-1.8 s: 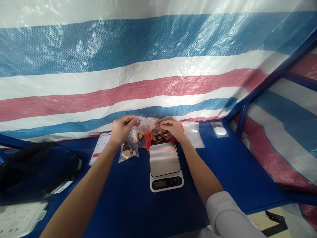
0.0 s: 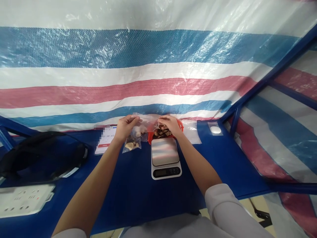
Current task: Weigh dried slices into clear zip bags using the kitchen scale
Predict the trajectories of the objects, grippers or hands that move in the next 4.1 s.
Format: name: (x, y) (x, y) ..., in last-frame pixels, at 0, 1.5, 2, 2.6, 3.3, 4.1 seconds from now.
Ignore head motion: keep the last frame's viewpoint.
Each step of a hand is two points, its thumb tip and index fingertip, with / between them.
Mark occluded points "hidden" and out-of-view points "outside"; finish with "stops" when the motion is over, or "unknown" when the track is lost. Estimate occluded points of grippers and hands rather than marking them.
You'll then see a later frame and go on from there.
clear zip bag: (148, 122) (160, 144) (161, 147) (170, 144) (193, 132) (191, 130)
left hand: (141, 118)/(140, 120) (147, 139)/(146, 138) (151, 139)/(150, 136) (173, 134)/(170, 134) (187, 133)/(186, 130) (194, 144)/(194, 141)
right hand: (158, 119)/(158, 119) (171, 138)/(171, 135) (172, 139)/(172, 136) (183, 133)/(181, 128) (198, 123)/(197, 121) (196, 120)/(193, 118)

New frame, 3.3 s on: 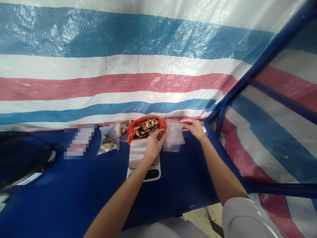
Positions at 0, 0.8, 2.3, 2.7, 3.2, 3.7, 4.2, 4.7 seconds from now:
clear zip bag: (108, 140) (108, 140) (108, 140) (108, 140) (108, 140) (105, 138) (106, 138) (103, 151)
left hand: (167, 134)/(167, 131) (176, 146)/(177, 142) (165, 144)/(166, 140) (127, 146)/(129, 141) (123, 149)/(123, 141) (119, 147)/(123, 142) (117, 146)/(121, 142) (114, 156)/(116, 149)
right hand: (180, 124)/(180, 122) (180, 120)/(177, 118) (174, 137)/(171, 134) (168, 149)/(166, 144) (166, 149)/(163, 143) (166, 149)/(163, 143) (166, 150)/(163, 143) (158, 151)/(154, 144)

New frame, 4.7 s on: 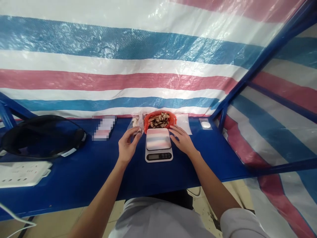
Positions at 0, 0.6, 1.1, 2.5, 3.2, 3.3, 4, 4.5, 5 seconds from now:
clear zip bag: (136, 124) (154, 132) (151, 130) (152, 127) (151, 127) (151, 126) (149, 127) stops
left hand: (140, 133)/(139, 129) (143, 130)/(143, 127) (141, 127)/(139, 126) (154, 121)/(152, 125) (149, 124)/(146, 127) (150, 122)/(147, 126) (143, 125)/(140, 126) (149, 133)/(145, 120) (146, 134)/(143, 124)
right hand: (171, 136)/(167, 130) (162, 125)/(161, 122) (159, 126)/(160, 125) (153, 125)/(152, 127) (157, 121)/(156, 123) (155, 122)/(154, 123) (156, 124)/(156, 125) (153, 124)/(152, 124) (155, 122)/(154, 121)

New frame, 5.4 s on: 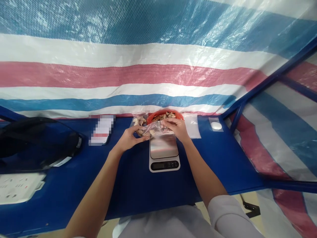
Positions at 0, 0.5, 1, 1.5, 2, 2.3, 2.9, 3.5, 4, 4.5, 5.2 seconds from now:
clear zip bag: (153, 130) (157, 120) (161, 114) (161, 112) (162, 112) (164, 111) (165, 113) (164, 113) (164, 109) stops
left hand: (149, 138)/(146, 131) (154, 125)/(151, 121) (159, 116)/(153, 108) (159, 110)/(156, 106) (160, 104)/(158, 106) (163, 100)/(161, 103) (163, 103)/(159, 108) (160, 103)/(157, 106) (159, 99)/(158, 102) stops
right hand: (162, 122)/(162, 122) (167, 115)/(166, 114) (176, 110)/(174, 111) (174, 113)/(172, 113) (174, 113)/(172, 113) (175, 112)/(172, 113) (172, 115)/(171, 116) (172, 114)/(171, 115) (174, 114)/(173, 115) (173, 112)/(172, 112) (171, 112)/(170, 112)

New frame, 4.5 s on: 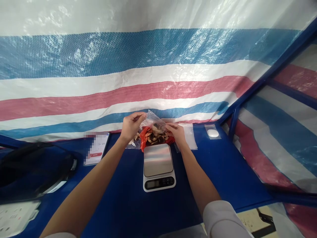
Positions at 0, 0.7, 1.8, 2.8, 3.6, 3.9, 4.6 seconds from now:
clear zip bag: (155, 122) (154, 123) (157, 125) (147, 137) (154, 154) (155, 155) (153, 158)
left hand: (147, 115)/(147, 116) (148, 117)/(148, 118) (150, 120)/(151, 119) (138, 136)/(138, 136) (141, 150)/(141, 146) (141, 151)/(139, 148) (160, 149)/(158, 145)
right hand: (165, 125)/(165, 125) (163, 126)/(163, 125) (166, 127)/(165, 126) (162, 130)/(162, 126) (165, 150)/(166, 146) (166, 151)/(167, 147) (163, 147)/(162, 143)

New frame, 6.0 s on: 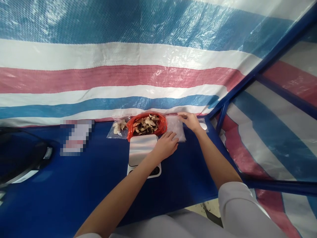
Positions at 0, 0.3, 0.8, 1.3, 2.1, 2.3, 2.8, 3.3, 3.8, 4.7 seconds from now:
clear zip bag of dried slices: (118, 128) (118, 128) (118, 128) (118, 128) (118, 128) (118, 128) (118, 128) (118, 128) (121, 126) (118, 139)
left hand: (177, 143)/(178, 142) (179, 143)/(179, 140) (178, 146)/(177, 139) (175, 144)/(175, 138) (122, 151)/(123, 143) (124, 153)/(126, 143) (123, 151)/(124, 142) (125, 131)/(126, 123) (125, 130)/(126, 123) (122, 143)/(120, 135)
right hand: (178, 117)/(177, 114) (177, 122)/(174, 118) (172, 128)/(169, 124) (175, 125)/(170, 122) (163, 150)/(161, 144) (163, 150)/(160, 143) (163, 150)/(160, 144) (166, 143)/(163, 137) (165, 143)/(163, 137) (159, 144)/(154, 138)

